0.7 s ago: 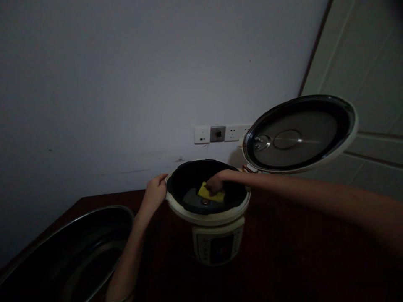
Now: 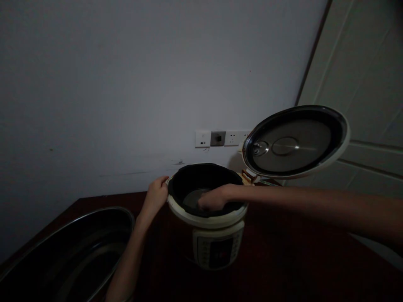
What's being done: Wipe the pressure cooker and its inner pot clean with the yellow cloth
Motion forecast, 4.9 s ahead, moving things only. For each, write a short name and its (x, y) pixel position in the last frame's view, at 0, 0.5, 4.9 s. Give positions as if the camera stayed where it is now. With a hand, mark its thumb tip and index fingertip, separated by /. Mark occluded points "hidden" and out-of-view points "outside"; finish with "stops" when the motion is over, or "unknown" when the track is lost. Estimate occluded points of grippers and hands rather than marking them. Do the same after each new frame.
yellow cloth with black trim: (200, 199) (191, 201) (217, 204)
right hand: (209, 216)/(205, 224) (202, 200)/(189, 201) (219, 207)/(213, 204)

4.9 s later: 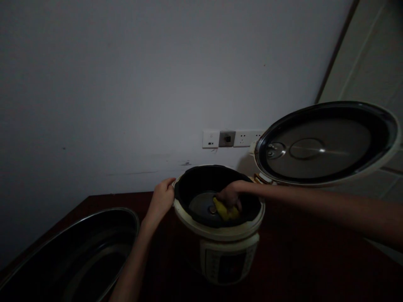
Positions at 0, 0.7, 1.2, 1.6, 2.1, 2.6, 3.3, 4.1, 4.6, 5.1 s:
yellow cloth with black trim: (225, 210) (215, 213) (217, 213) (219, 213) (216, 182) (220, 192) (230, 219) (210, 174) (201, 172) (192, 170)
right hand: (228, 213)/(222, 209) (219, 210)/(205, 212) unknown

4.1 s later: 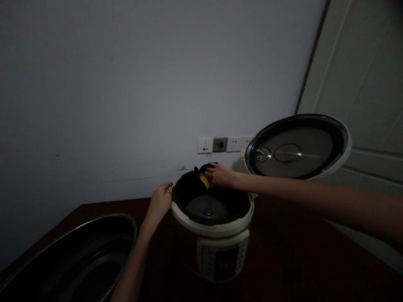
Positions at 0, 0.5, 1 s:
yellow cloth with black trim: (205, 178) (197, 176) (188, 174)
right hand: (214, 182)/(214, 186) (198, 225)/(197, 224) (190, 168)/(187, 171)

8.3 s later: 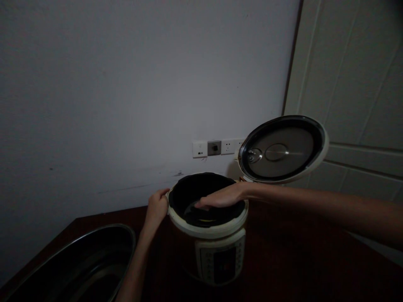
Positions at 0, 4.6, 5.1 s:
yellow cloth with black trim: (205, 218) (189, 187) (209, 191)
left hand: (165, 197)/(171, 190) (183, 198)/(180, 199) (233, 214)/(225, 221)

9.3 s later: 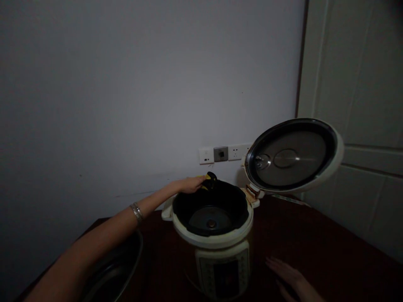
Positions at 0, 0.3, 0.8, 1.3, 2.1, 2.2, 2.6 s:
yellow cloth with black trim: (209, 180) (195, 185) (188, 209) (246, 210) (254, 216) (250, 223) (201, 233)
left hand: (202, 186)/(212, 181) (189, 195)/(198, 191) (183, 221)/(191, 223) (241, 231)/(240, 234) (251, 235)/(263, 229) (245, 247)/(260, 236) (179, 250)/(204, 236)

